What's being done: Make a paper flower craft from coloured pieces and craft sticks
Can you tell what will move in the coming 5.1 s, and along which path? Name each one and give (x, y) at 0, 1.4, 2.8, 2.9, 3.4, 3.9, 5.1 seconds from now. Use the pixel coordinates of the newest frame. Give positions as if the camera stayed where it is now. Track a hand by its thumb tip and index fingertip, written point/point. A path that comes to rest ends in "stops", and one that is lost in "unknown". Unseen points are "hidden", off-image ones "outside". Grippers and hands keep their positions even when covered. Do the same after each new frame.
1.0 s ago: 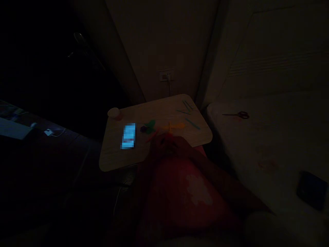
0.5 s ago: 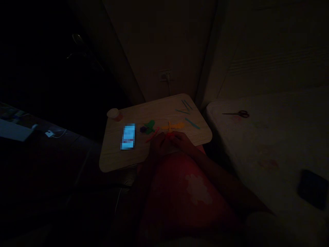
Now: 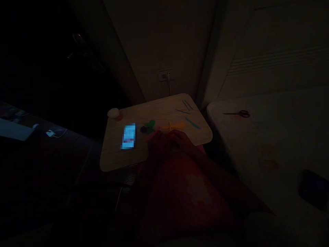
left hand: (170, 139)/(168, 139) (166, 135)/(166, 141) (171, 137)/(168, 141) (172, 137)/(169, 141) (169, 137)/(170, 141) (164, 134)/(167, 141) (171, 140)/(173, 141)

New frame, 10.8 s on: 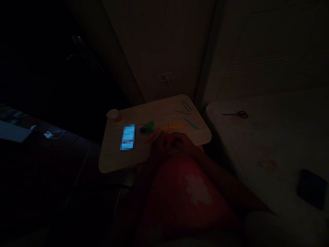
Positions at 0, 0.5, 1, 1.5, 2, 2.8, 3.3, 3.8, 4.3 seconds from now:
left hand: (171, 139)/(168, 141) (172, 141)/(171, 142) (171, 139)/(172, 135) (172, 139)/(170, 138) (174, 142)/(174, 133) (173, 141)/(174, 136) (172, 140)/(171, 143) (174, 142)/(176, 138) (172, 141)/(176, 137)
right hand: (170, 142)/(166, 140) (170, 139)/(169, 141) (172, 135)/(170, 140) (169, 140)/(168, 141) (170, 138)/(171, 141) (171, 141)/(169, 142) (169, 140)/(168, 145) (169, 143)/(166, 143) (172, 139)/(167, 140)

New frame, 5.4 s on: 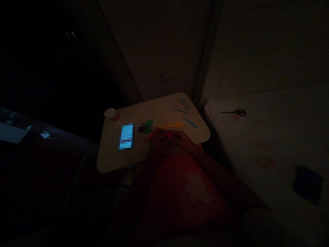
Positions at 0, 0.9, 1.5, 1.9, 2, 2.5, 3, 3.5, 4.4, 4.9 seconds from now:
left hand: (170, 136)/(171, 131) (171, 138)/(170, 135) (172, 140)/(171, 140) (175, 142)/(174, 135) (175, 142)/(174, 132) (169, 137)/(172, 133) (173, 141)/(175, 134) (169, 137)/(170, 138) (171, 140)/(173, 131) (170, 137)/(170, 135)

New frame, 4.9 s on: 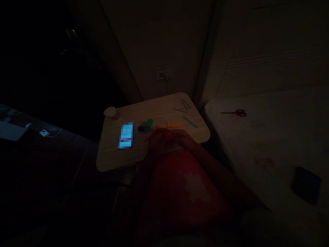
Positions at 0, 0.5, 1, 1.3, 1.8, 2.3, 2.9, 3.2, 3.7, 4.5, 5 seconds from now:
right hand: (170, 137)/(166, 137) (165, 140)/(165, 140) (169, 134)/(170, 138) (169, 135)/(170, 141) (165, 142)/(165, 141) (166, 140)/(166, 140) (168, 138)/(168, 139) (168, 135)/(166, 139) (165, 139)/(167, 142) stops

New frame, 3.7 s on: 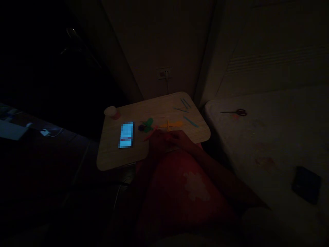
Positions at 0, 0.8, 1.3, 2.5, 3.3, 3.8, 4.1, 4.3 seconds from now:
left hand: (169, 137)/(170, 137) (171, 138)/(172, 133) (168, 136)/(170, 135) (175, 141)/(173, 133) (170, 138)/(172, 134) (167, 136)/(169, 139) stops
right hand: (166, 139)/(167, 142) (169, 136)/(169, 141) (167, 137)/(166, 140) (169, 135)/(172, 142) stops

